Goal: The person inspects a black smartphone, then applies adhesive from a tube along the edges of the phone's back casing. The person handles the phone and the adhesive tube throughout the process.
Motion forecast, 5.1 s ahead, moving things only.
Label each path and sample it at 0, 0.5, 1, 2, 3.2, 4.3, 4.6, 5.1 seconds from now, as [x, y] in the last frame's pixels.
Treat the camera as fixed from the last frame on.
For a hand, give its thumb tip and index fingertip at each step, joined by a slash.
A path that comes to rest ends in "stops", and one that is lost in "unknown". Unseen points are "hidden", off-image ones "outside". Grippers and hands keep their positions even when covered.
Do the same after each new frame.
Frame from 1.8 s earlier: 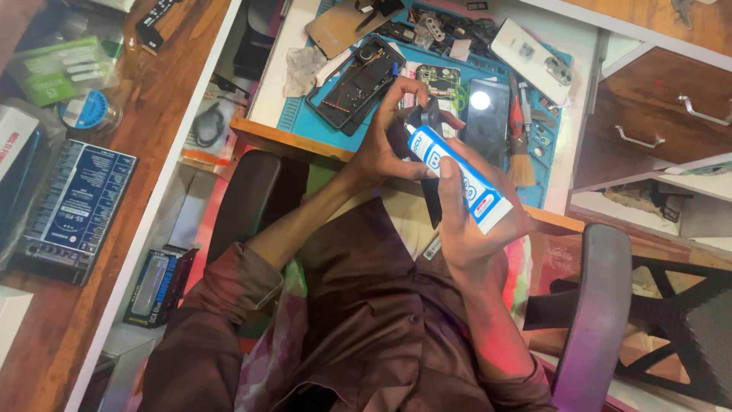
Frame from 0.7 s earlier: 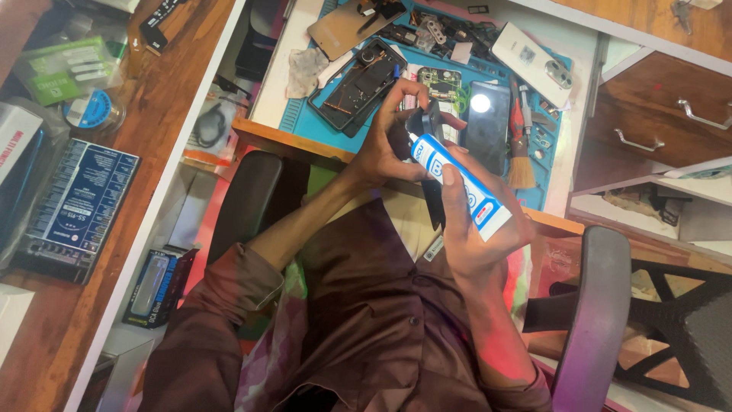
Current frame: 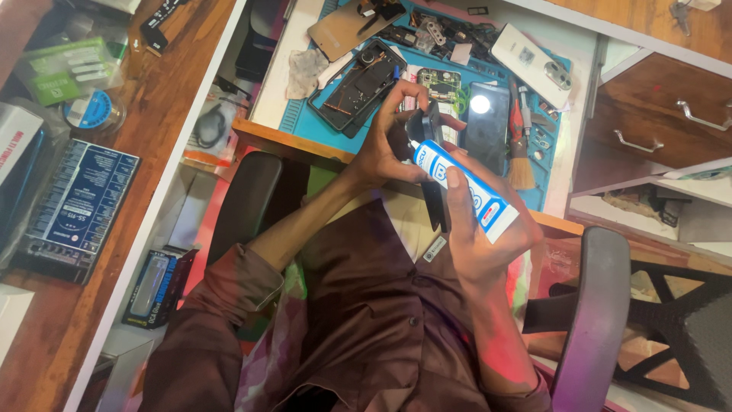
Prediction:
blue and white adhesive tube: [465, 190] [468, 192] [522, 209] [494, 196] [474, 203] [470, 204] stops
left hand: [427, 176]/[422, 106] [425, 177]/[422, 107] [432, 162]/[415, 103] [421, 121]/[415, 116] [431, 128]/[416, 115] stops
right hand: [456, 171]/[465, 156] [456, 172]/[466, 158] [524, 196]/[531, 181] [498, 188]/[500, 172] [465, 186]/[469, 173] [460, 186]/[467, 170] stops

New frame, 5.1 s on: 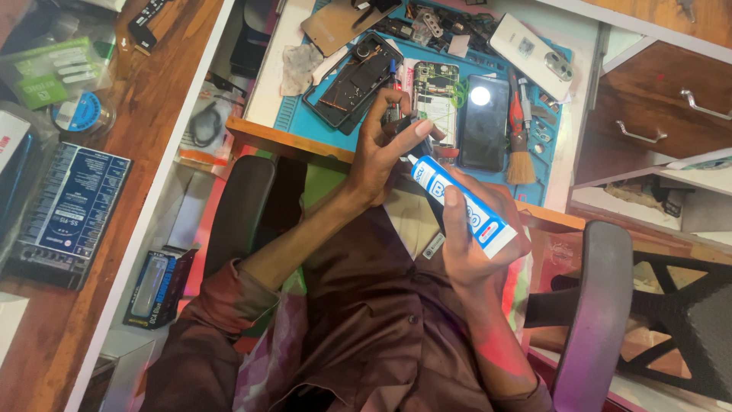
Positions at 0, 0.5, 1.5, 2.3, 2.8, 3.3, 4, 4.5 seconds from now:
black smartphone: [428, 167] [426, 166] [425, 165] [418, 158] stops
left hand: [425, 126]/[412, 108] [423, 124]/[411, 107] [421, 124]/[410, 105] [412, 116]/[397, 101] [407, 117]/[394, 101] [407, 123]/[392, 102] stops

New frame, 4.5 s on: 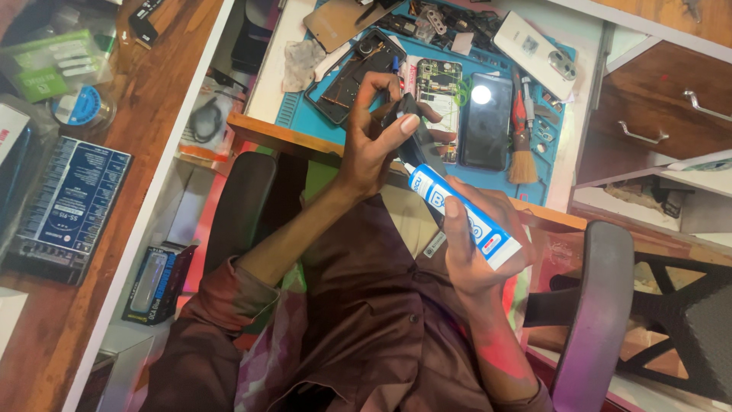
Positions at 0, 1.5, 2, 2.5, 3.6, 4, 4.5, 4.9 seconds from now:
black smartphone: [421, 153] [417, 150] [416, 150] [417, 150] [405, 140] stops
blue and white adhesive tube: [463, 215] [466, 217] [468, 219] [468, 216] [461, 236] [440, 231] [440, 228] [445, 226]
left hand: [412, 121]/[397, 99] [406, 112]/[394, 92] [405, 110]/[391, 90] [408, 112]/[393, 95] [370, 92]/[372, 82] [372, 94]/[370, 83] [378, 97]/[371, 85] [379, 98]/[370, 85]
right hand: [451, 197]/[460, 183] [454, 198]/[461, 185] [457, 197]/[463, 186] [456, 196]/[461, 182] [448, 218]/[466, 198] [426, 217]/[447, 196] [426, 214]/[446, 193] [433, 210]/[450, 193]

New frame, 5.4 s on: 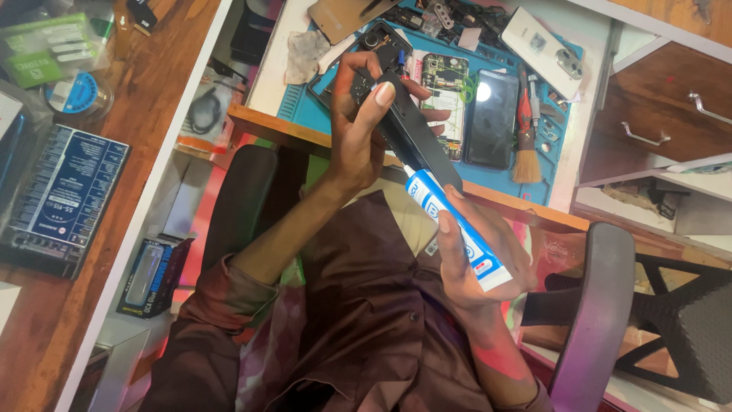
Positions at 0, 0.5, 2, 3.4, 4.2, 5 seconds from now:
black smartphone: [413, 133] [410, 130] [401, 127] [392, 122] [389, 118] [384, 117]
blue and white adhesive tube: [457, 229] [461, 230] [467, 235] [470, 237] [472, 241] [473, 243]
left hand: [387, 88]/[379, 75] [382, 87]/[376, 71] [371, 77]/[366, 68] [357, 68]/[355, 53] [348, 63]/[345, 48] [337, 60]/[338, 44]
right hand: [445, 209]/[463, 192] [447, 209]/[466, 194] [458, 213]/[470, 198] [461, 214]/[470, 198] [463, 217]/[473, 203] [465, 220]/[476, 206]

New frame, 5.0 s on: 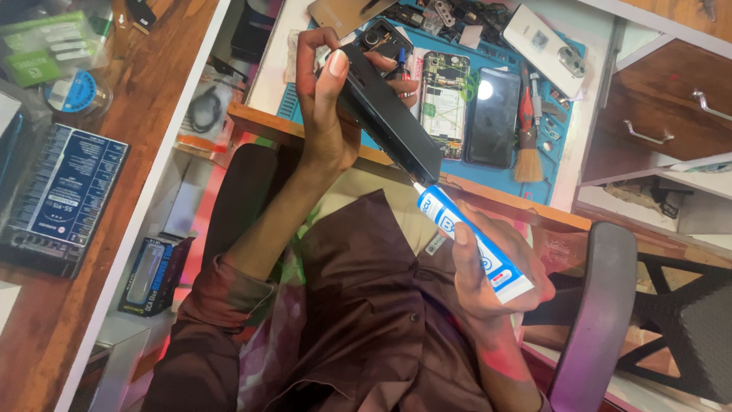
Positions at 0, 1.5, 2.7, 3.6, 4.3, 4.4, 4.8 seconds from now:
left hand: [337, 59]/[337, 42] [323, 52]/[333, 37] [309, 49]/[356, 39] [310, 52]/[359, 43] [311, 52]/[350, 41] [310, 53]/[360, 45] [310, 52]/[366, 48]

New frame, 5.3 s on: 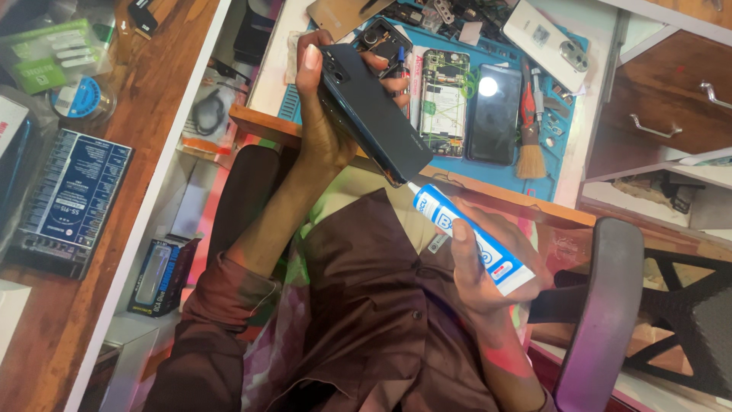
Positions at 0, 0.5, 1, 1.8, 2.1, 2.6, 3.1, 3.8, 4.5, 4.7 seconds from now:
left hand: [304, 54]/[342, 42] [305, 53]/[345, 42] [305, 53]/[352, 44] [304, 55]/[355, 43] [304, 54]/[353, 44] [303, 55]/[358, 49] [293, 46]/[353, 48] [300, 50]/[354, 46] [298, 51]/[360, 48] [300, 52]/[361, 50]
right hand: [462, 217]/[470, 203] [464, 215]/[473, 201] [464, 213]/[474, 199] [463, 215]/[473, 200] [465, 214]/[475, 200] [467, 213]/[477, 198] [473, 216]/[485, 199] [459, 220]/[473, 203] stops

